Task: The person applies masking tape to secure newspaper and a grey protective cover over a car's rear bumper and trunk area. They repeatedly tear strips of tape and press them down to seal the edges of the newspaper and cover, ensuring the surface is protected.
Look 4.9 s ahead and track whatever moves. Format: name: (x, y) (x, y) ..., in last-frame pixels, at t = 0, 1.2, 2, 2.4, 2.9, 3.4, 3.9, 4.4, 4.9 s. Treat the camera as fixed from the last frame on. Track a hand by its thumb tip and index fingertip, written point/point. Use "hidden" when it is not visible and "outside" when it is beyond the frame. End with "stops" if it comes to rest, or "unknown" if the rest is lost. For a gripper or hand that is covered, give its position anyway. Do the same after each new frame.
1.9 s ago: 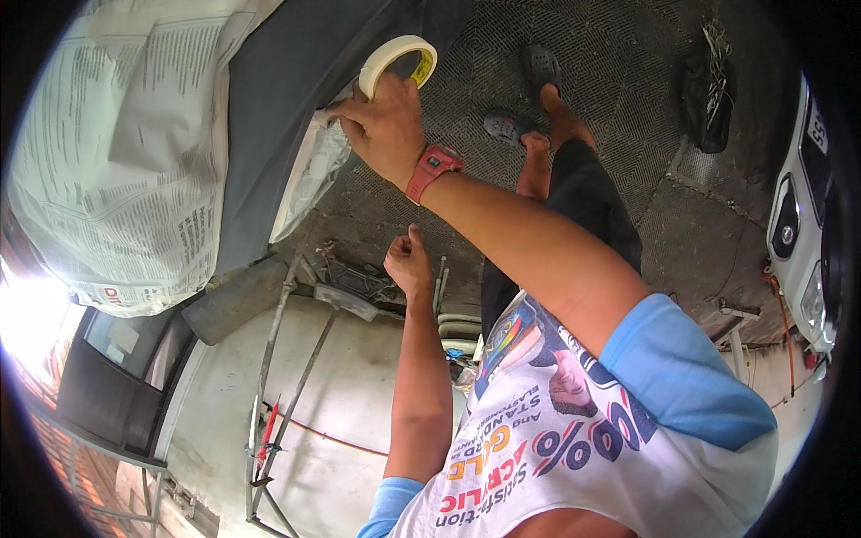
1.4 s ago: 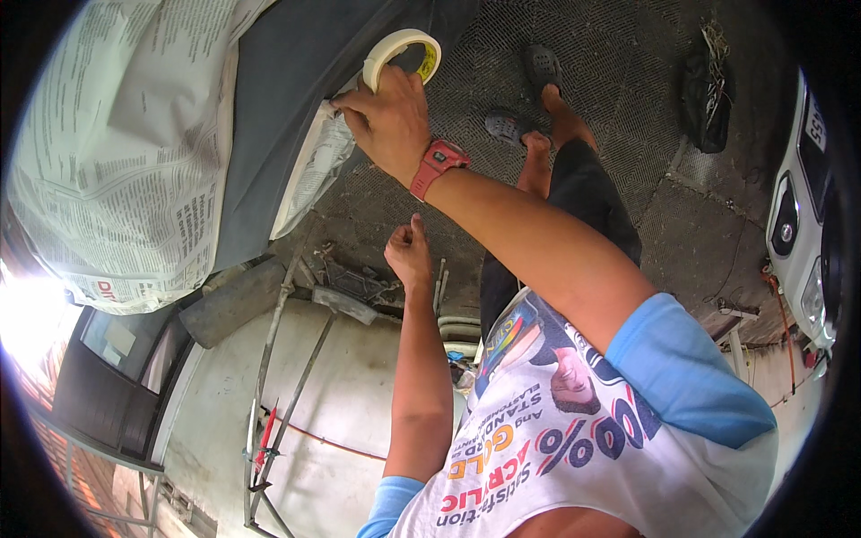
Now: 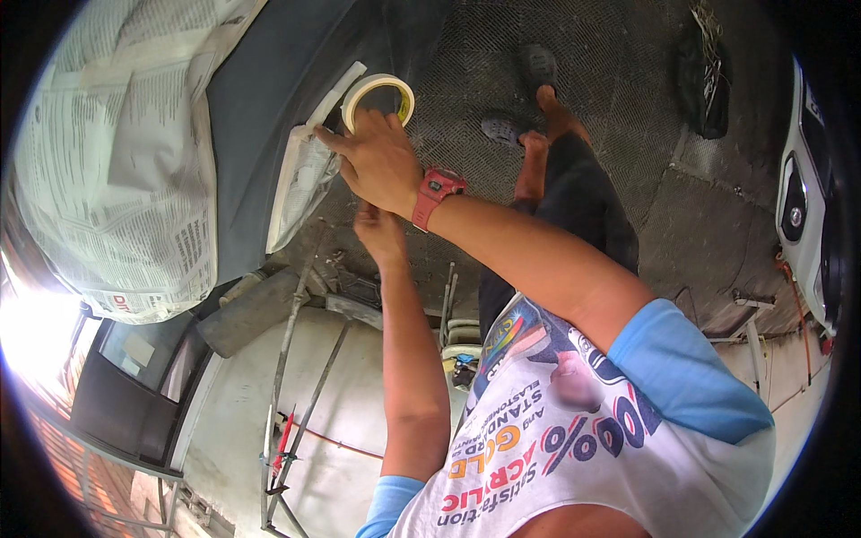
roll of masking tape: (378, 105) hidden (394, 107) (374, 88) (371, 92) (369, 96) (371, 99) stops
short piece of masking tape: hidden (381, 176) (325, 140) (312, 133) (310, 133) stops
left hand: (382, 188)/(386, 187) (360, 173)/(364, 180) (300, 176)/(311, 150) (285, 167)/(307, 143) (287, 169)/(307, 140) (283, 178)/(305, 142) stops
right hand: (347, 158)/(319, 131) (388, 179)/(391, 176) (349, 160)/(342, 138) (327, 141)/(326, 128) (326, 143)/(326, 133) (323, 147)/(322, 137) (322, 147)/(321, 138) (322, 150)/(321, 139) (325, 154)/(312, 138)

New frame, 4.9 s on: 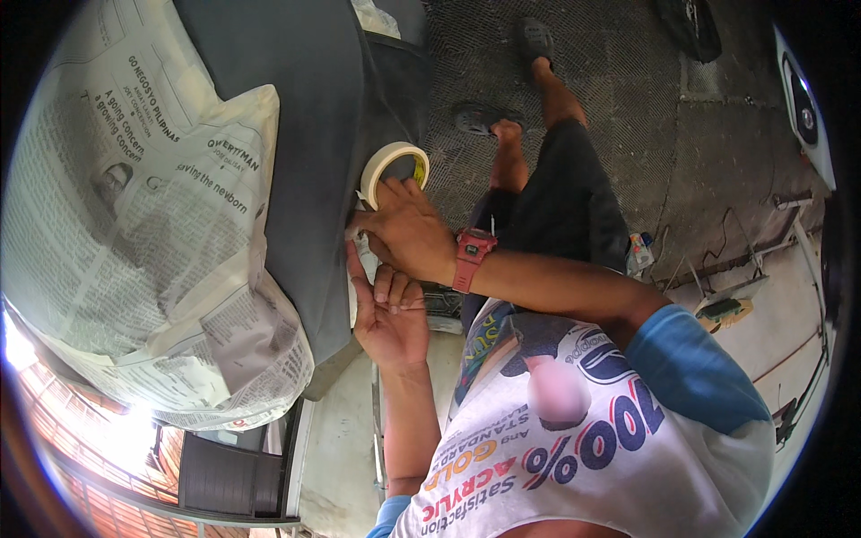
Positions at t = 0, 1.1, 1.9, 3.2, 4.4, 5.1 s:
roll of masking tape: (396, 175) (387, 184) (402, 183) (474, 132) (505, 51) (457, 46)
left hand: (351, 280)/(349, 239) (370, 261)/(343, 240) (383, 270)/(360, 252) (414, 220)/(387, 202) (379, 178)/(375, 184) (365, 162)/(365, 169)
right hand: (373, 237)/(355, 227) (373, 252)/(350, 236) (378, 237)/(352, 215) (444, 170)/(430, 144) (517, 77)/(507, 73) (474, 68)/(462, 67)

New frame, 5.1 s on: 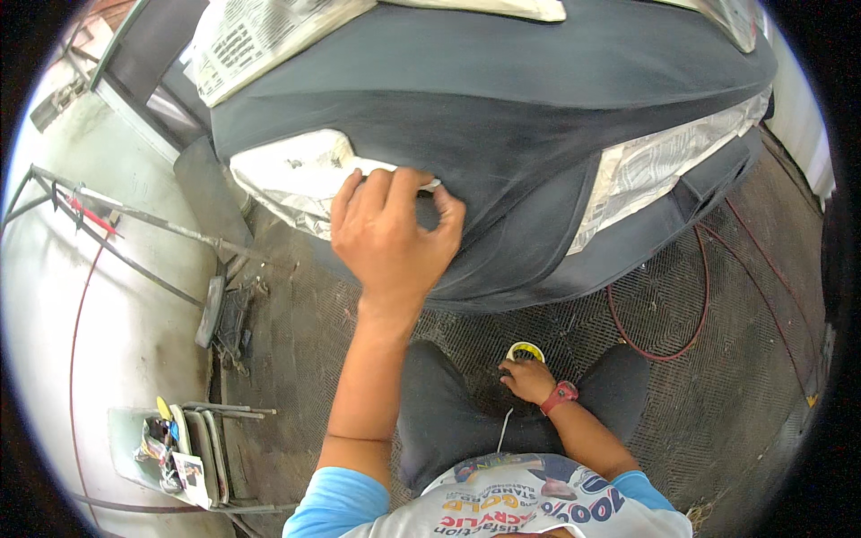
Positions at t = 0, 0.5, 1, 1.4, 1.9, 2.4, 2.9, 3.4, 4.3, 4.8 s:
roll of masking tape: (525, 358) (505, 362) (489, 353) (496, 329) (495, 164) (482, 134) (509, 152) (509, 160) (518, 287) (468, 332)
strip of masking tape: hidden hidden (457, 336) (363, 235) (376, 180) (386, 170) (389, 180) (395, 174) stops
left hand: (432, 188)/(424, 182) (489, 353)/(487, 326) (440, 321)/(435, 321) (333, 230)/(335, 232) (353, 165)/(353, 167) (370, 157)/(352, 160) (366, 186)/(365, 167) (381, 197)/(383, 163) (453, 235)/(446, 184) (437, 299)/(431, 302)
right hand: (500, 377)/(500, 364) (496, 388)/(511, 335) (485, 356)/(482, 344) (441, 373)/(432, 345) (425, 205)/(408, 198) (436, 181)/(423, 176) (437, 191)/(426, 180) (446, 188)/(431, 180) (501, 323)/(503, 286) (475, 345)/(475, 310)

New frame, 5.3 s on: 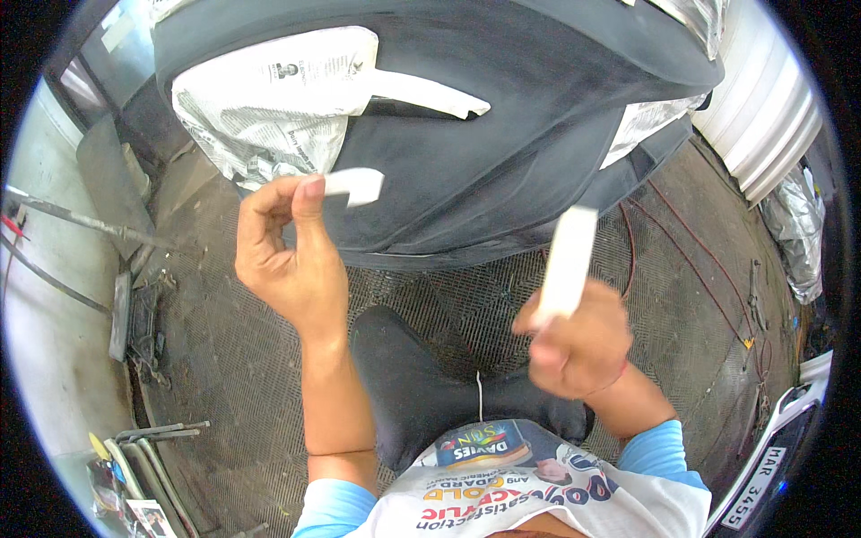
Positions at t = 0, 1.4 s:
roll of masking tape: (566, 265) (582, 133)
strip of masking tape: (352, 183) (427, 107)
left hand: (321, 179)/(314, 183) (391, 131)/(394, 95)
right hand: (492, 344)/(510, 298) (470, 147)/(498, 130)

